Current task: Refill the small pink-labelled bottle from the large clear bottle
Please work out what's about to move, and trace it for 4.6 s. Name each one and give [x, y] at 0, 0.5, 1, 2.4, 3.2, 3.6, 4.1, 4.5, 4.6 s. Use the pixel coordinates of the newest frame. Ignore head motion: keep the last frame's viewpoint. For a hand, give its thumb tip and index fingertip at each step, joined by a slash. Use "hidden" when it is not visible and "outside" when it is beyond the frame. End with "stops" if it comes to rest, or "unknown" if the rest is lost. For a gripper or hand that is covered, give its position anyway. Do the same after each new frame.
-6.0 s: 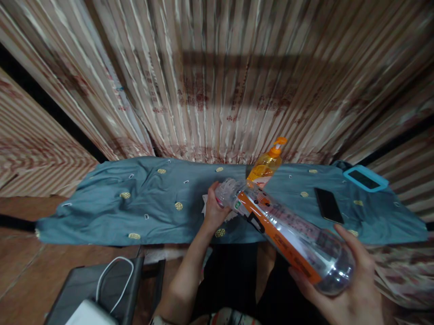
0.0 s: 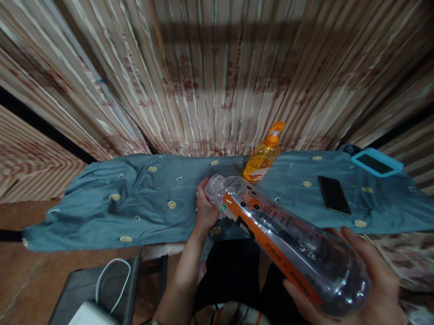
right hand: [287, 273]/[354, 234] [287, 279]/[356, 232] [289, 274]/[354, 229] [285, 275]/[349, 234] [291, 272]/[352, 229] [290, 273]/[352, 230] [293, 270]/[353, 227] [291, 272]/[345, 229] [291, 271]/[346, 230]

